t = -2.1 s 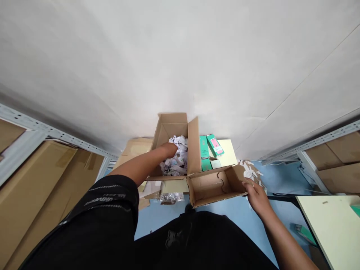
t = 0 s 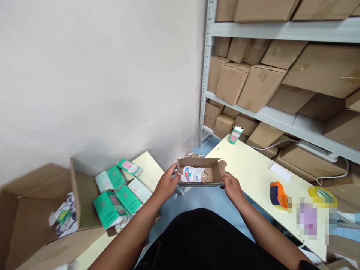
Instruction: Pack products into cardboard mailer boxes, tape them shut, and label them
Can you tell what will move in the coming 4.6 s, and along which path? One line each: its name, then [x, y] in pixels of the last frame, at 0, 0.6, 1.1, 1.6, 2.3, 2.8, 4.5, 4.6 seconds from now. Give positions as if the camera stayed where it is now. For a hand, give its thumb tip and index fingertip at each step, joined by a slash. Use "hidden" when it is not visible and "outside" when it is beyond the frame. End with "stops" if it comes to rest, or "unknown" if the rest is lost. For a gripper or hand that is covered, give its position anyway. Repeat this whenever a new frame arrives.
small cardboard mailer box: [201, 172] [238, 163] [239, 157] [237, 160] [243, 152] [240, 157] [236, 163] [235, 163]
green product carton: [235, 135] [235, 135] [235, 135] [235, 131] [239, 134] [243, 154] [237, 165] [236, 165]
crumpled printed packing paper: [193, 175] [231, 161] [233, 155] [232, 155] [238, 151] hidden [231, 159] [229, 159]
left hand: [179, 173]/[180, 163] [224, 153]/[225, 149] [231, 141]/[228, 141] [239, 134]/[238, 126] [233, 126]/[229, 123] [235, 146]/[235, 145] [226, 163]/[226, 162] [225, 164]/[225, 162]
right hand: [224, 175]/[219, 178] [257, 171]/[252, 172] [255, 163]/[253, 166] unknown

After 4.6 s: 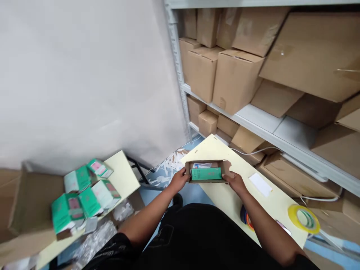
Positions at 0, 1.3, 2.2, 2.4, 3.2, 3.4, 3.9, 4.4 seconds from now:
small cardboard mailer box: [207, 171] [114, 200] [108, 205] [108, 205] [106, 206] [107, 204] [122, 197] [181, 185]
green product carton: [206, 174] [90, 219] [85, 222] [86, 221] [82, 224] [84, 222] [98, 214] [173, 195]
crumpled printed packing paper: [202, 166] [108, 201] [103, 205] [104, 204] [103, 204] [104, 203] [120, 192] [180, 179]
white paper strip: hidden hidden hidden [33, 228] [81, 224] [84, 222] [96, 215] [172, 193]
right hand: [223, 174]/[223, 175] [103, 204]/[114, 199] [99, 207]/[109, 203] [99, 206]/[109, 203] [97, 209]/[107, 205] [101, 208]/[111, 204] [125, 204]/[132, 205] [194, 199]/[193, 199]

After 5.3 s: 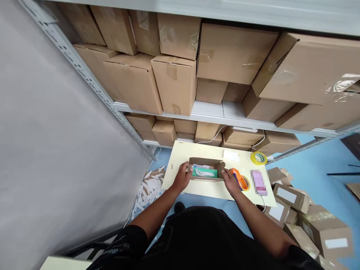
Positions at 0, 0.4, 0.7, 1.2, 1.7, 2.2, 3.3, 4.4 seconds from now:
orange and blue tape dispenser: [240, 179] [240, 179] [240, 179] [240, 179] [236, 176] [215, 167] [208, 167] [205, 169]
left hand: [191, 170]/[189, 162] [197, 179]/[196, 171] [194, 170]/[196, 157] [196, 176]/[199, 168] [197, 173]/[200, 168] [200, 170]/[201, 169] [198, 162]/[197, 168] [186, 167]/[187, 171]
right hand: [222, 172]/[221, 171] [213, 180]/[215, 175] [213, 175]/[217, 169] [226, 178]/[227, 178] [238, 182]/[239, 182] [218, 162]/[223, 171] [207, 164]/[214, 170] [202, 165]/[212, 169]

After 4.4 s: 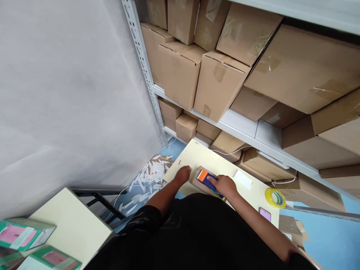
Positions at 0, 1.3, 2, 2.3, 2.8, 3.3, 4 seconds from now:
small cardboard mailer box: [206, 185] [211, 183] [209, 182] [209, 182] [210, 181] [209, 184] [211, 180]
orange and blue tape dispenser: [209, 181] [236, 195] [238, 201] [238, 205] [238, 199] [242, 201] [240, 201]
left hand: [191, 169]/[191, 173] [198, 188]/[204, 166] [194, 188]/[202, 165] [195, 187]/[202, 165] [199, 176]/[202, 164] [199, 175]/[200, 170] [193, 179]/[194, 174]
right hand: [208, 176]/[216, 184] [231, 189]/[239, 199] [232, 195]/[240, 202] [231, 191]/[235, 204] [235, 201]/[237, 205] [220, 192]/[221, 189] [233, 207]/[235, 205]

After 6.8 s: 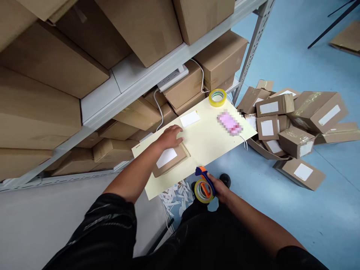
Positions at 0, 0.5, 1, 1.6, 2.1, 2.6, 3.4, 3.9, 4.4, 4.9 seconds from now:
small cardboard mailer box: [169, 158] [170, 157] [174, 153] [174, 151] [174, 150] [174, 150] [173, 155] [172, 148] [169, 156] [168, 155]
orange and blue tape dispenser: [205, 185] [203, 187] [199, 158] [194, 149] [200, 158] [196, 178] [196, 150] [191, 168] [183, 147] [194, 161]
left hand: [181, 140]/[183, 132] [155, 176]/[166, 157] [182, 173]/[169, 153] [186, 165]/[172, 149] unknown
right hand: [207, 173]/[203, 180] [206, 174]/[203, 181] [201, 147]/[198, 154] [192, 138]/[193, 145] [201, 147]/[201, 155] [201, 167]/[196, 174] [194, 141]/[196, 147] [199, 158]/[192, 166] [181, 138]/[183, 145] [195, 151]/[195, 158]

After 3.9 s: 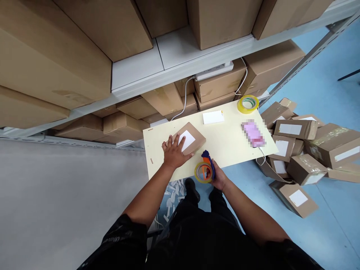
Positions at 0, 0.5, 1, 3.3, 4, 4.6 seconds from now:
small cardboard mailer box: [186, 141] [180, 149] [180, 147] [183, 149] stops
orange and blue tape dispenser: [205, 168] [202, 144] [210, 161] [206, 174] [211, 189] [203, 181]
left hand: [193, 154]/[185, 137] [189, 170]/[185, 146] [191, 164]/[184, 142] [189, 167]/[179, 148] [192, 167]/[186, 145] [191, 162]/[188, 146]
right hand: [212, 159]/[203, 165] [199, 134]/[199, 142] [209, 150]/[207, 157] [211, 165]/[204, 171] [211, 177]/[208, 185] [203, 178]/[210, 184]

